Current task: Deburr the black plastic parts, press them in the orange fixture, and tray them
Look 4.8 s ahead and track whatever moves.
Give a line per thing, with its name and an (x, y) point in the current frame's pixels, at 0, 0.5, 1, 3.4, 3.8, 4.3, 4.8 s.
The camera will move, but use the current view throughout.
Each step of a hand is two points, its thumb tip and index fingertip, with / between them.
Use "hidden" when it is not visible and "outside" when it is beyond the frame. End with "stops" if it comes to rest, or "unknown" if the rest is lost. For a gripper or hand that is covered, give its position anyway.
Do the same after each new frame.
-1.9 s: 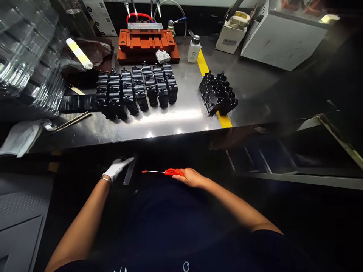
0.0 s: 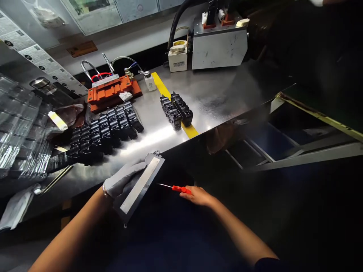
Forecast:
red-handled deburring tool: (178, 189) (180, 189) (179, 190) hidden (150, 204) (158, 191) (151, 207)
black plastic part: (139, 187) (153, 165) (153, 130) (159, 118) stops
black plastic part: (133, 118) (133, 118) (133, 118) (120, 219) (120, 215) (123, 206) (130, 204)
left hand: (147, 162)/(154, 164) (157, 146)/(157, 140) (154, 112)/(155, 110) (118, 204)/(122, 208) (118, 203)/(121, 202) (122, 210)/(122, 200) (125, 189)/(126, 192)

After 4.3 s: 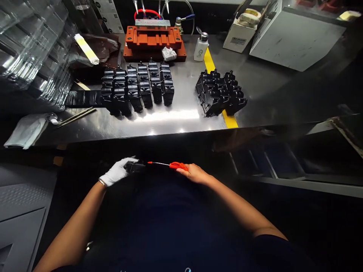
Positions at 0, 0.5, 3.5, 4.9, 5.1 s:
red-handled deburring tool: (176, 165) (166, 178) hidden (168, 178) (169, 177)
black plastic part: (134, 167) (139, 168) (198, 94) stops
black plastic part: (167, 83) (167, 83) (132, 174) (140, 165) (141, 165)
left hand: (138, 170)/(137, 162) (141, 153)/(140, 156) (136, 159)/(138, 163) (146, 152)/(141, 151) (147, 152)/(143, 152)
right hand: (176, 169)/(177, 171) (166, 182)/(175, 183) unknown

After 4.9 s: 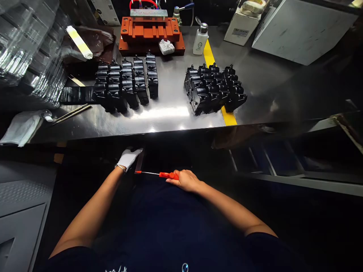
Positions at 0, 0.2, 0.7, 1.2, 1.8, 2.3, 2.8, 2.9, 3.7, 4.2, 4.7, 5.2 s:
red-handled deburring tool: (166, 175) (166, 174) (174, 161) (193, 160) (196, 167) (202, 157) (171, 168) (169, 167) (175, 164) (165, 175) (172, 160) (182, 156)
black plastic part: (138, 162) (139, 162) (140, 164) (141, 153) (184, 89) stops
black plastic part: (152, 76) (152, 76) (152, 76) (152, 76) (152, 83) (140, 162) (128, 171) (125, 170) (132, 157) (140, 162) (139, 164) (140, 169)
left hand: (143, 149)/(139, 149) (144, 149)/(141, 150) (145, 155)/(139, 152) (161, 137)/(157, 129) (168, 81)/(160, 76) (145, 159)/(142, 144) (130, 155)/(132, 157) (130, 154)/(132, 156) (135, 160)/(133, 155) (143, 149)/(140, 149) (143, 153)/(137, 150) (148, 162)/(146, 158)
right hand: (166, 180)/(174, 179) (166, 178)/(175, 177) (174, 165)/(180, 167) (193, 164)/(194, 169) (196, 170)/(197, 174) (202, 162)/(200, 165) (171, 177)/(179, 178) (168, 177)/(177, 177) (174, 168)/(178, 170) (165, 181)/(173, 179) (171, 165)/(179, 167) (182, 160)/(185, 164)

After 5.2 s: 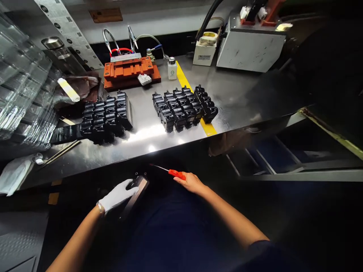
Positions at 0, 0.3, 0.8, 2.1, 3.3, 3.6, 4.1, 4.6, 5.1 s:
red-handled deburring tool: (174, 173) (179, 177) (183, 179) (163, 185) (165, 181) (165, 180) (171, 180) (172, 182) (177, 176)
black plastic part: (134, 195) (140, 131) (155, 113) stops
black plastic part: (124, 111) (124, 111) (126, 114) (121, 186) (135, 189) (134, 192) (127, 132) (144, 114) (144, 114)
black plastic part: (112, 116) (112, 116) (112, 116) (112, 116) (112, 116) (112, 116) (112, 116) (117, 121) (123, 194)
left hand: (139, 187)/(138, 182) (147, 128)/(144, 125) (140, 113)/(135, 113) (126, 188)/(126, 182) (137, 175)/(132, 173) (137, 178)/(135, 178) (132, 125)/(128, 123) (127, 111)/(122, 112) (123, 195)/(123, 178)
right hand: (174, 178)/(179, 181) (180, 181)/(184, 183) (183, 184)/(187, 186) (161, 192)/(166, 190) (164, 186)/(173, 187) (165, 185)/(173, 186) (172, 186)/(178, 186) (173, 187)/(179, 186) (176, 182)/(180, 184)

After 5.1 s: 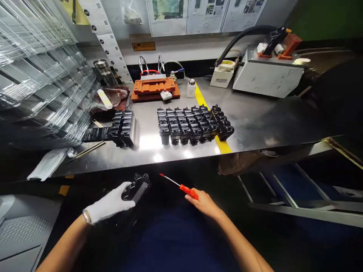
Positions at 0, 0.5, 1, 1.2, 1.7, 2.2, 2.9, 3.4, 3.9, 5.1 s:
red-handled deburring tool: (186, 190) (163, 204) (170, 200) (173, 196) (164, 208) (171, 190) (176, 193) (178, 195) (182, 192) (174, 195)
black plastic part: (133, 198) (126, 205) (133, 197) (133, 196) (140, 193) (137, 198) (142, 145) (153, 127) stops
black plastic part: (128, 128) (128, 128) (128, 128) (128, 128) (128, 128) (128, 128) (128, 128) (130, 128) (132, 197) (133, 188)
left hand: (134, 199)/(135, 182) (129, 190)/(131, 198) (133, 195)/(135, 189) (134, 198)/(135, 190) (143, 180)/(142, 181) (143, 186)/(140, 185) (146, 142)/(143, 136) (140, 124)/(134, 124) (132, 194)/(134, 179) (137, 190)/(135, 185)
right hand: (185, 195)/(188, 199) (163, 210)/(173, 212) (169, 206)/(175, 207) (173, 202)/(179, 204) (164, 215)/(174, 214) (171, 196)/(179, 198) (177, 199)/(183, 199) (179, 200)/(185, 200) (182, 198)/(187, 200) (174, 200)/(180, 203)

